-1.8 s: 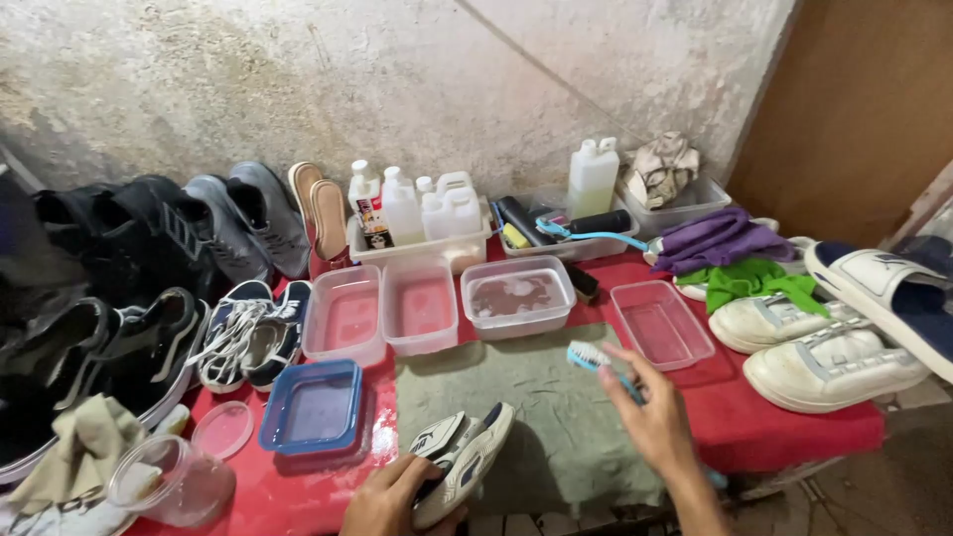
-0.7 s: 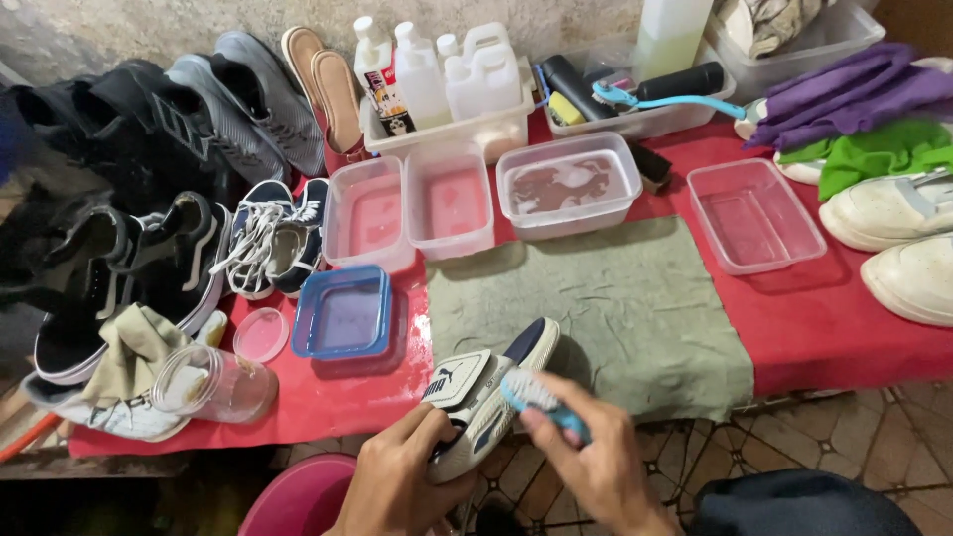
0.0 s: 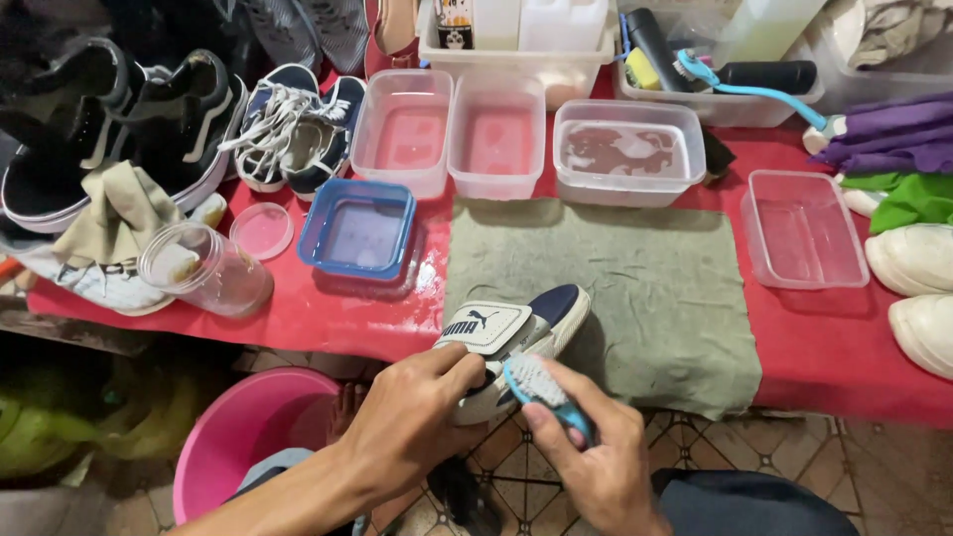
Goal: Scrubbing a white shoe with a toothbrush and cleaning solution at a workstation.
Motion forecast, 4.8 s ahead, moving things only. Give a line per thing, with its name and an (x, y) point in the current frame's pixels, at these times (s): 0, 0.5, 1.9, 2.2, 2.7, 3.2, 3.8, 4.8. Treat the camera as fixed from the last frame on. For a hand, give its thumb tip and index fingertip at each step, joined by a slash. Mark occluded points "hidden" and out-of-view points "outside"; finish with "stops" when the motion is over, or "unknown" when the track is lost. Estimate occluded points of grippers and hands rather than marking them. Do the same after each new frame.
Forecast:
light blue scrub brush with white bristles: (548, 395) (556, 390) (562, 377) (573, 369) (571, 370) (555, 377) (584, 348) (558, 381)
left hand: (490, 426)/(465, 392) (483, 422)/(462, 377) (481, 418)/(465, 372) (486, 420)/(470, 370) (486, 413)/(466, 369) (493, 407)/(463, 373) (489, 410)/(462, 370) (482, 429)/(470, 384)
right hand: (532, 408)/(536, 365) (541, 403)/(547, 357) (544, 398)/(552, 346) (555, 377)/(561, 337) (553, 381)/(562, 334) (540, 394)/(548, 344) (568, 358)/(578, 317) (544, 393)/(532, 358)

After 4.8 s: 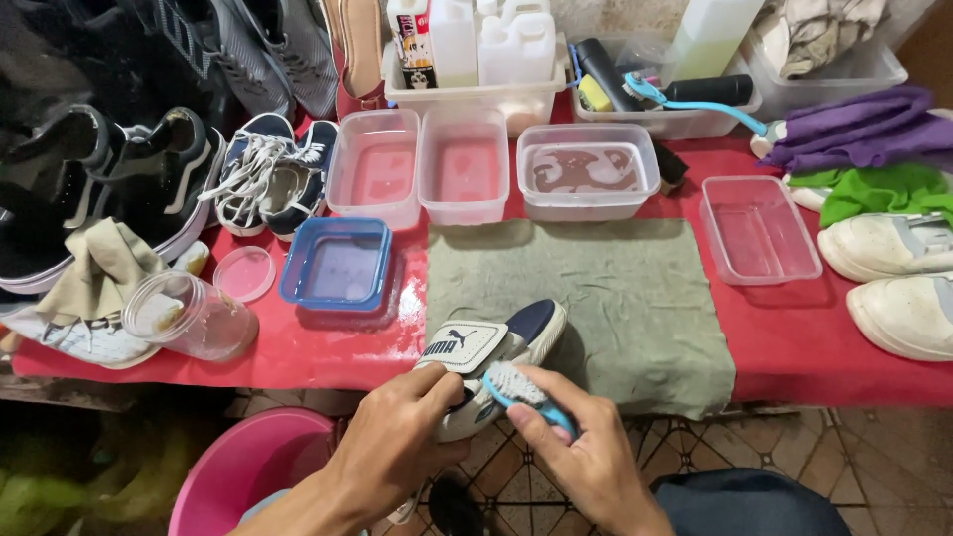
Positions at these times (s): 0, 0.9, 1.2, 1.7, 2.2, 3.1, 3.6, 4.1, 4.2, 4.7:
light blue scrub brush with white bristles: (529, 398) (551, 380) (539, 395) (548, 390) (543, 389) (501, 439) (530, 395) (552, 361) (530, 387) (555, 355)
left hand: (463, 452)/(447, 408) (463, 447)/(454, 405) (478, 447)/(460, 406) (480, 442)/(461, 401) (481, 443)/(462, 399) (463, 444)/(463, 402) (476, 434)/(452, 389) (471, 428)/(449, 382) (462, 429)/(442, 388) (445, 445)/(427, 404)
right hand: (514, 410)/(504, 378) (534, 392)/(539, 351) (520, 411)/(527, 360) (529, 404)/(537, 355) (524, 400)/(532, 353) (481, 457)/(481, 404) (510, 411)/(521, 360) (536, 369)/(543, 333) (514, 400)/(520, 356) (546, 367)/(551, 330)

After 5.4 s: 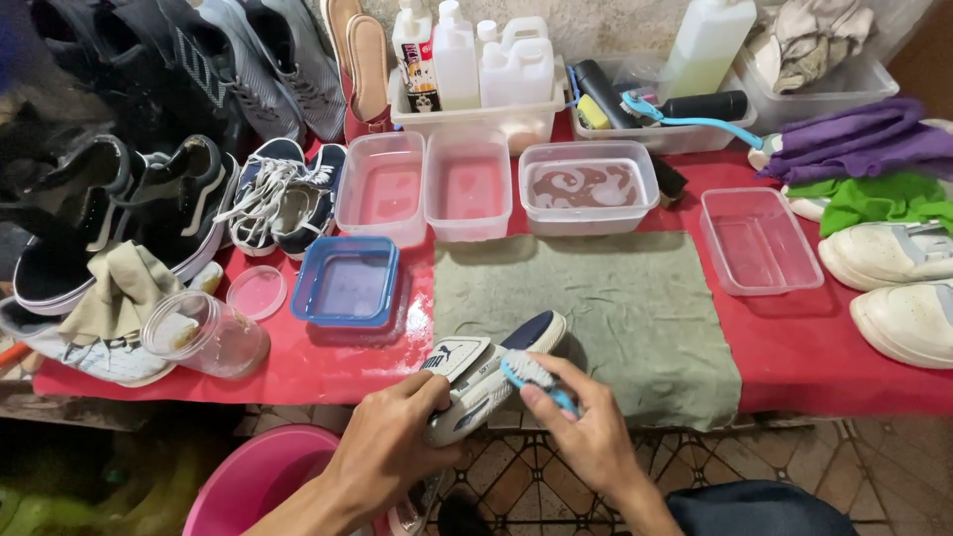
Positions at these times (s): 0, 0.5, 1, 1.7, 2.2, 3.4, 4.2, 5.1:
white and navy Puma slide sandal: (484, 375) (482, 373) (479, 370) (485, 360) (498, 372) stops
light blue scrub brush with white bristles: (538, 381) (541, 385) (532, 388) (558, 366) (554, 380) (554, 375) (557, 380) (528, 417)
left hand: (454, 454)/(436, 414) (444, 449)/(424, 416) (450, 450)/(424, 415) (467, 424)/(451, 383) (476, 446)/(458, 415) (483, 446)/(474, 410) (491, 449)/(471, 415) (498, 437)/(463, 408)
right hand: (527, 393)/(518, 359) (531, 399)/(522, 363) (524, 407)/(517, 366) (551, 372)/(546, 352) (536, 390)/(539, 361) (539, 381)/(537, 353) (534, 389)/(536, 354) (499, 439)/(497, 393)

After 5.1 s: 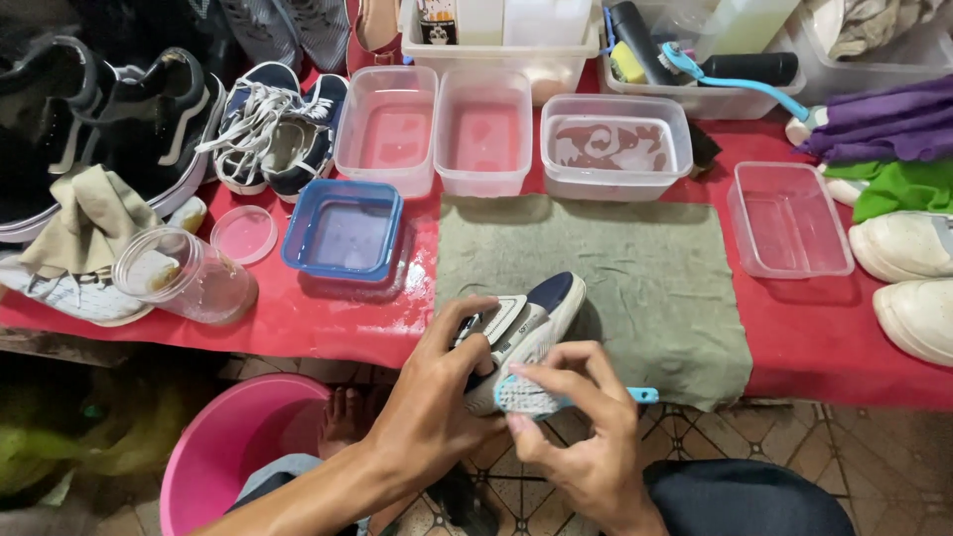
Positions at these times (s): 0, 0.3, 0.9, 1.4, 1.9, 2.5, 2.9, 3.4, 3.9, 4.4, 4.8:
white and navy Puma slide sandal: (520, 337) (515, 335) (515, 335) (514, 336) (510, 329) (509, 322) (514, 337) (507, 347) stops
light blue scrub brush with white bristles: (548, 395) (553, 385) (568, 367) (570, 365) (555, 372) (570, 353) (571, 364) (573, 349) (570, 349) (528, 387) (570, 353)
left hand: (511, 412)/(477, 380) (508, 414)/(475, 377) (501, 417)/(472, 375) (500, 423)/(470, 379) (491, 406)/(463, 372) (495, 391)/(469, 367) (489, 413)/(459, 386) (486, 429)/(456, 398) (482, 427)/(447, 402) stops
right hand: (514, 415)/(516, 366) (518, 399)/(528, 352) (542, 378)/(542, 333) (545, 380)/(543, 336) (528, 389)/(523, 348) (549, 362)/(548, 327) (547, 373)/(546, 335) (547, 352)/(550, 317) (538, 356)/(543, 322) (497, 402)/(496, 362) (533, 354)/(541, 317)

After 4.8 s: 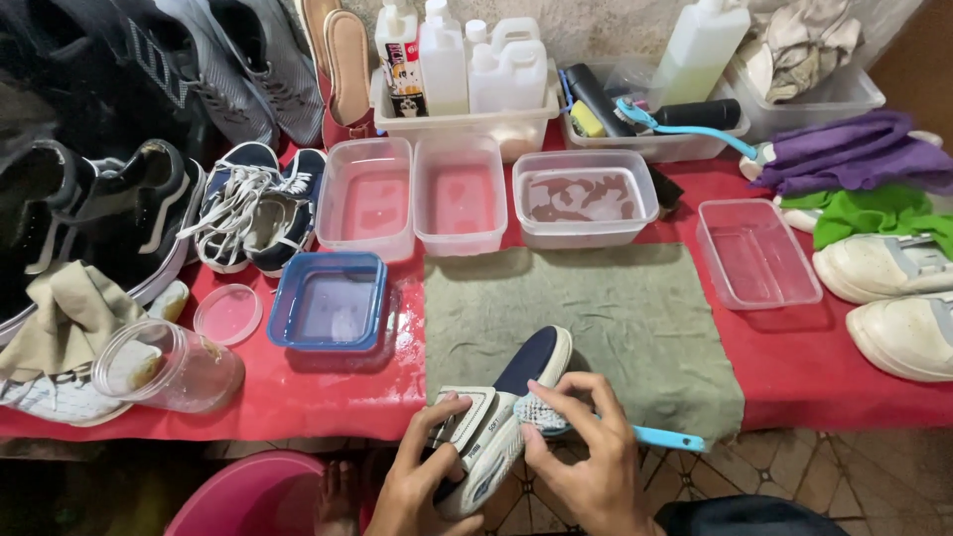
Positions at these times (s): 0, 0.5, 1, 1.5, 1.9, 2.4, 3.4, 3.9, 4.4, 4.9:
white and navy Puma slide sandal: (497, 420) (495, 420) (479, 417) (477, 415) (483, 419) (484, 416) (504, 412) (500, 407) (489, 404) (468, 390)
light blue scrub brush with white bristles: (564, 418) (566, 414) (616, 371) (597, 368) (573, 396) (556, 408) (567, 410) (554, 421) (560, 402) (576, 365)
left hand: (488, 504)/(447, 485) (478, 506)/(439, 487) (435, 496)/(410, 482) (447, 495)/(411, 479) (427, 462)/(449, 457) (453, 493)/(422, 480) (490, 506)/(457, 480) (478, 497)/(453, 475) (463, 480)/(429, 470) (429, 460)/(426, 369)
right hand: (528, 422)/(531, 384) (535, 429)/(533, 391) (582, 374)/(589, 335) (564, 369)/(573, 338) (539, 406)/(537, 373) (527, 420)/(528, 387) (533, 417)/(537, 384) (522, 437)/(527, 396) (524, 414)/(529, 379) (541, 368)/(551, 336)

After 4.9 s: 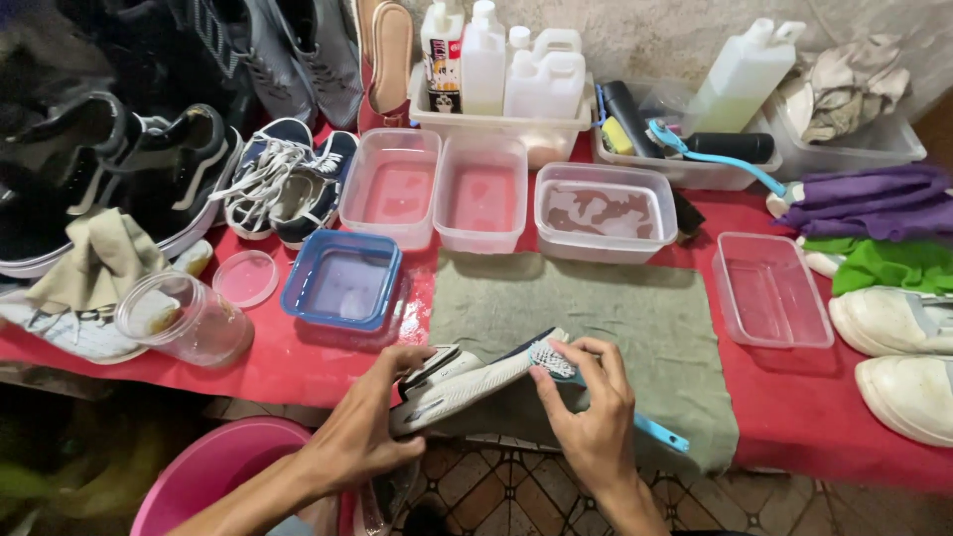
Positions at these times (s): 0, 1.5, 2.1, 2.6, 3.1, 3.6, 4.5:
white and navy Puma slide sandal: (465, 383) (462, 358) (463, 366) (462, 388) stops
light blue scrub brush with white bristles: (573, 372) (500, 386) (503, 385) (544, 413) (572, 403) (579, 403) (535, 410)
left hand: (418, 444)/(426, 356) (467, 400)/(457, 354) (465, 407)/(458, 353) (458, 401)/(473, 371) (451, 417)/(487, 374) (454, 416)/(487, 375) (450, 403)/(479, 363)
right hand: (538, 370)/(552, 340) (465, 380)/(490, 351) (467, 384)/(488, 354) (512, 405)/(523, 375) (538, 394)/(562, 366) (543, 386)/(567, 362) (500, 405)/(522, 369)

